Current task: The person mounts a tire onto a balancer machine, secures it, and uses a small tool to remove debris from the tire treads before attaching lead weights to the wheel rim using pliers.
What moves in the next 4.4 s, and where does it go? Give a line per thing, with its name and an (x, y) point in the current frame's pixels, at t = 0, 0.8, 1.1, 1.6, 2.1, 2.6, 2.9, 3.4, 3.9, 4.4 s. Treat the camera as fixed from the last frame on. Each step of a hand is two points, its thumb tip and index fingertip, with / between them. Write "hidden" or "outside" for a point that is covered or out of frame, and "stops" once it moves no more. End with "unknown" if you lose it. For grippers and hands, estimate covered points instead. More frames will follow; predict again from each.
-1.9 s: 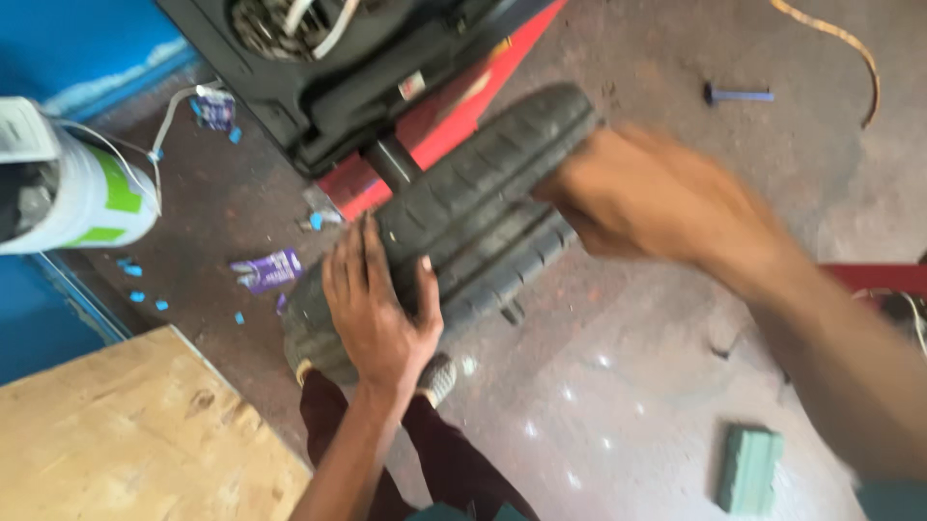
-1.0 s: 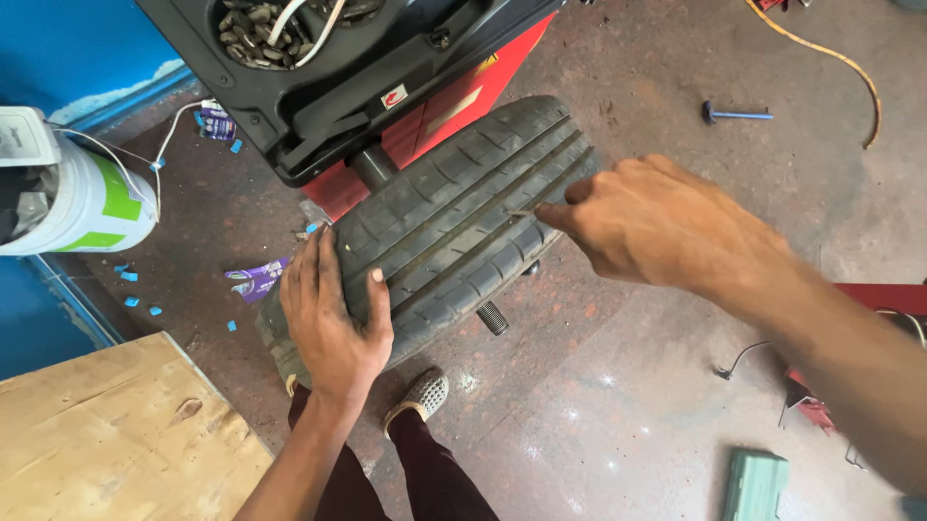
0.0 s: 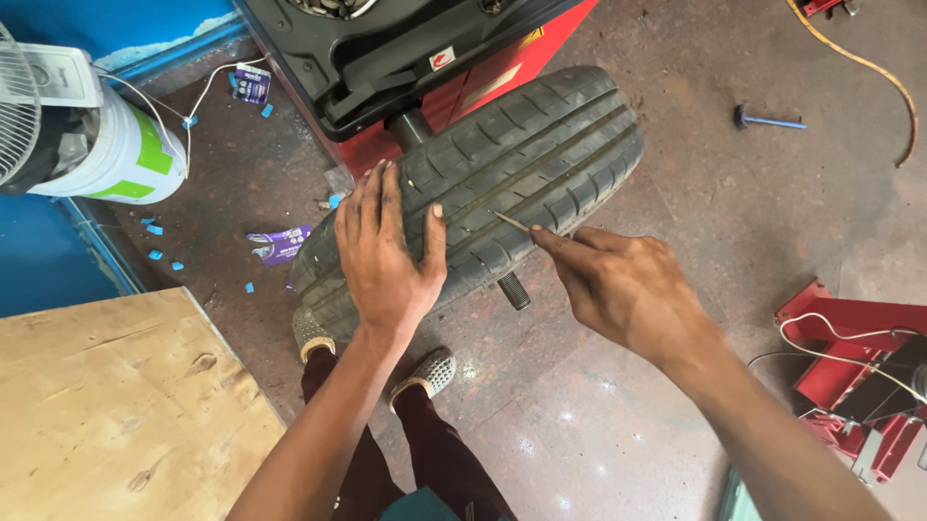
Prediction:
black car tire on wheel: (466, 200) (449, 211) (450, 215) (452, 199) (454, 195) (456, 209) (463, 200) (463, 215) (471, 212) (468, 210)
thin metal pick tool: (519, 226) (513, 219) (512, 219) (503, 214) (510, 225) (510, 227) (518, 227) (527, 229) (532, 266) (537, 260)
left hand: (436, 208)/(390, 164) (432, 207)/(388, 164) (434, 208)/(388, 167) (427, 208)/(387, 158) (428, 204)/(396, 156) (418, 226)/(401, 172) (422, 231)/(408, 172) (421, 223)/(407, 166) (428, 217)/(418, 161) (418, 211)/(402, 161)
right hand: (559, 262)/(533, 225) (557, 262)/(522, 226) (577, 247)/(533, 216) (542, 254)/(520, 220) (564, 261)/(516, 222) (559, 273)/(532, 230) (583, 276)/(533, 224) (555, 265)/(545, 231) (559, 309)/(550, 275) (555, 291)/(564, 273)

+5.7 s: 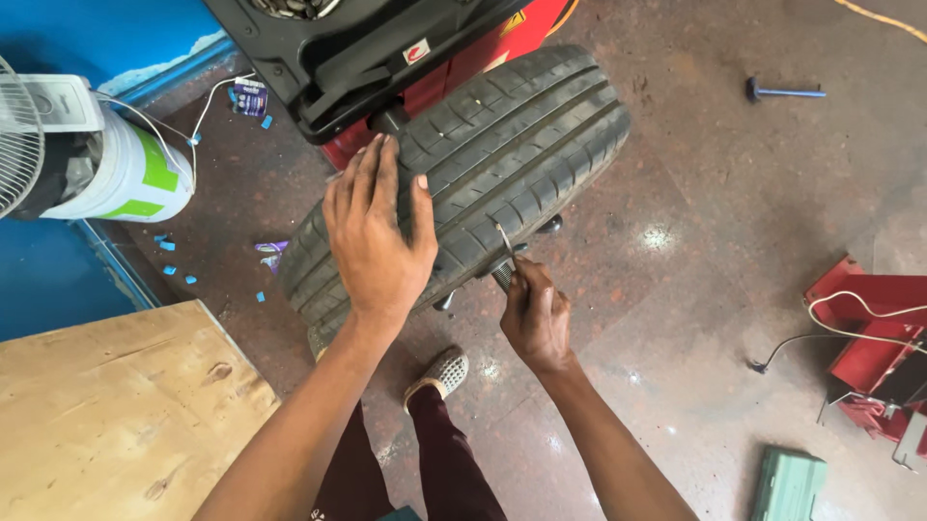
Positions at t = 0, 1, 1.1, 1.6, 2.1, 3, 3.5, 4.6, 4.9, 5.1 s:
black car tire on wheel: (453, 188) (448, 179) (449, 181) (454, 174) (456, 170) (415, 178) (416, 198) (409, 194) (416, 207) (429, 188)
thin metal pick tool: (508, 245) (518, 196) (521, 202) (543, 174) (544, 192) (487, 115) (466, 148) (497, 108) (529, 122) (486, 176)
left hand: (420, 186)/(389, 144) (410, 189)/(378, 144) (411, 194)/(378, 149) (401, 199)/(381, 154) (405, 196)/(385, 150) (392, 192)/(370, 147) (408, 183)/(367, 145) (404, 187)/(367, 150) (395, 186)/(360, 133) (360, 209)/(311, 164)
right hand: (519, 278)/(524, 263) (571, 233)/(538, 191) (604, 247)/(553, 202) (594, 220)/(566, 180) (640, 230)/(577, 191) (539, 158)/(509, 137) (515, 189)/(493, 149) (539, 141)/(517, 117) (541, 163)/(541, 125) (523, 208)/(511, 170)

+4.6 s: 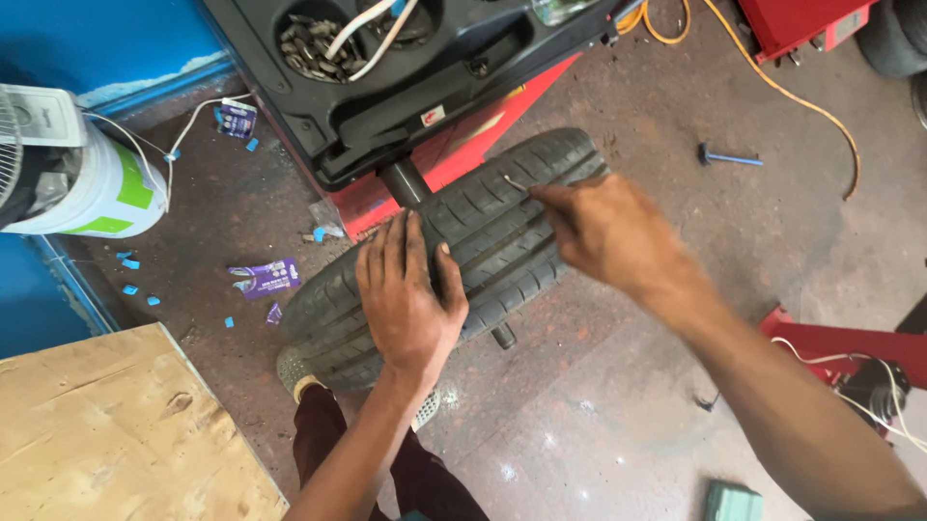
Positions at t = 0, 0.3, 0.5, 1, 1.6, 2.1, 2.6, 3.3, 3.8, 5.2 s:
black car tire on wheel: (446, 253) (451, 264) (462, 248) (454, 242) (460, 236) (459, 233) (474, 221) (440, 238) (449, 222) (429, 237)
thin metal pick tool: (520, 185) (549, 202) (514, 244) (520, 226) (520, 250) (516, 251) (514, 226) (472, 207) (471, 210) (463, 201)
left hand: (443, 247)/(413, 213) (434, 245)/(408, 198) (399, 262)/(360, 220) (407, 264)/(363, 229) (419, 246)/(364, 219) (428, 240)/(377, 211) (420, 241)/(380, 206) (424, 233)/(385, 199) (400, 256)/(344, 220) (439, 241)/(378, 198)
right hand: (553, 216)/(534, 194) (557, 236)/(559, 206) (543, 272)/(536, 241) (566, 255)/(543, 232) (554, 285)/(537, 255) (563, 281)/(531, 246) (542, 268)/(525, 237) (498, 244)/(479, 205) (505, 250)/(492, 219) (493, 230)/(469, 201)

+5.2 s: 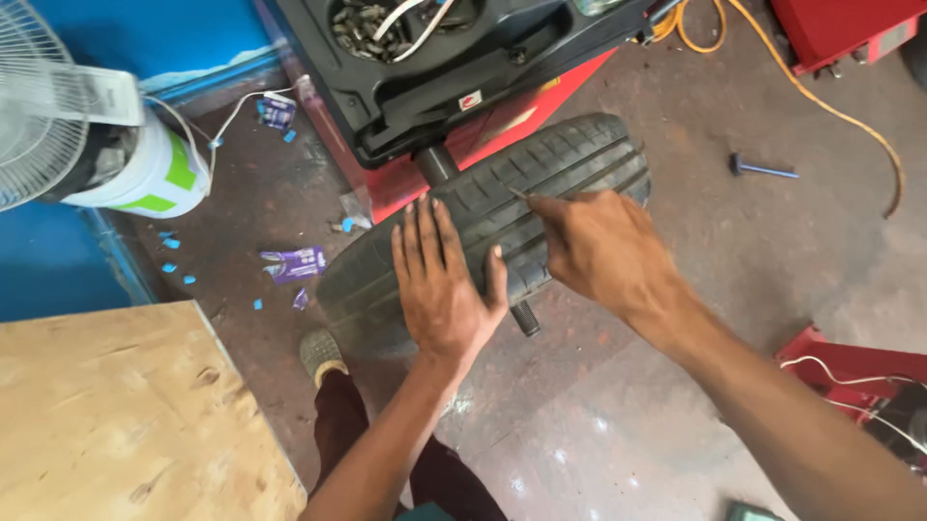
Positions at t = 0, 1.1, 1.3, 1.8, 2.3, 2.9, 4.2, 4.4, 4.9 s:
black car tire on wheel: (484, 232) (475, 213) (476, 209) (473, 205) (481, 220) (467, 203) (468, 214) (467, 211) (476, 202)
thin metal pick tool: (520, 194) (533, 229) (541, 218) (533, 219) (524, 232) (509, 215) (554, 257) (510, 257) (513, 261)
left hand: (493, 236)/(432, 189) (485, 294)/(377, 226) (486, 293)/(379, 223) (487, 291)/(379, 221) (484, 291)/(389, 225) (488, 283)/(383, 213) (495, 280)/(428, 183) (499, 277)/(441, 176) (497, 290)/(445, 179)
right hand: (553, 225)/(526, 194) (563, 263)/(549, 242) (587, 252)/(566, 230) (599, 261)/(558, 220) (563, 271)/(547, 241) (578, 264)/(530, 224) (567, 276)/(569, 255) (533, 295)/(529, 276) (530, 303)/(528, 279)

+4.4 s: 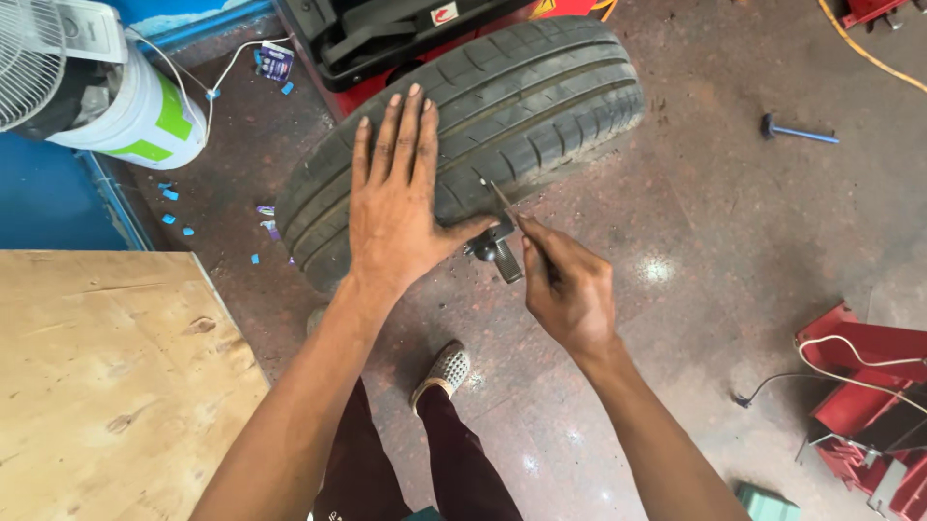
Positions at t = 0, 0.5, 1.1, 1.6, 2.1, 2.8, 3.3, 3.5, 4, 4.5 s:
black car tire on wheel: (458, 148) (469, 139) (474, 139) (466, 130) (476, 144) (442, 135) (447, 146) (444, 140) (446, 130) (445, 144)
thin metal pick tool: (505, 203) (510, 208) (525, 223) (537, 193) (535, 192) (492, 196) (509, 159) (514, 153) (524, 140) (519, 141)
left hand: (495, 228)/(427, 103) (492, 243)/(432, 108) (499, 255)/(454, 116) (465, 205)/(389, 126) (448, 193)/(402, 124) (442, 171)/(406, 112) (417, 179)/(398, 119) (416, 178)/(397, 121) (424, 176)/(407, 115) (425, 170)/(407, 112)
right hand: (531, 246)/(527, 223) (528, 256)/(525, 228) (527, 259)/(528, 242) (551, 231)/(551, 211) (534, 219)/(543, 204) (510, 240)/(504, 207) (541, 192)/(535, 168) (547, 186)/(536, 164) (581, 147)/(543, 136) (544, 173)/(537, 142)

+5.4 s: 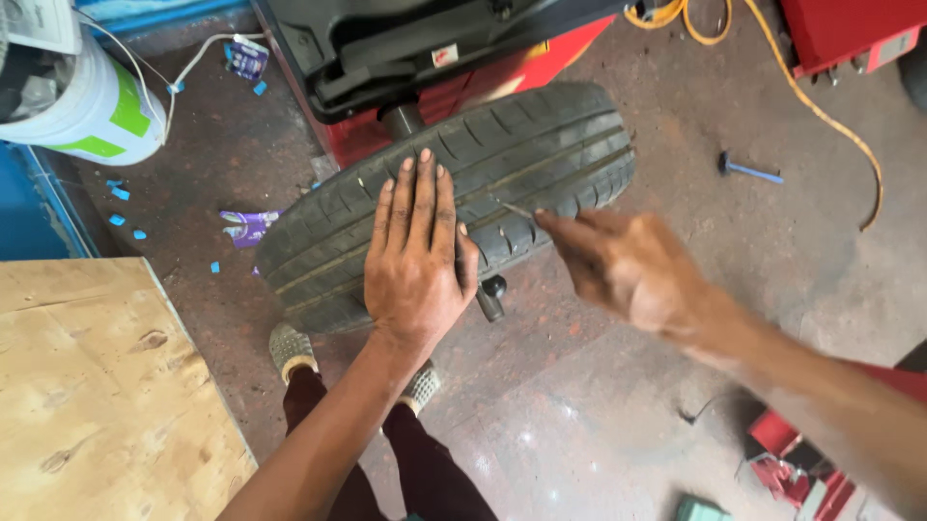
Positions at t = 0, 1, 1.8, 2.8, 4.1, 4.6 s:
thin metal pick tool: (519, 210) (467, 170) (493, 249) (522, 272) (541, 261) (447, 254)
left hand: (457, 231)/(439, 175) (406, 239)/(388, 201) (394, 202)/(348, 159) (346, 258)/(287, 225) (411, 298)/(311, 215) (439, 299)/(332, 190)
right hand: (572, 247)/(547, 224) (504, 201)/(492, 177) (523, 293)/(514, 259) (548, 310)/(550, 283) (561, 296)/(557, 274) (493, 290)/(488, 270)

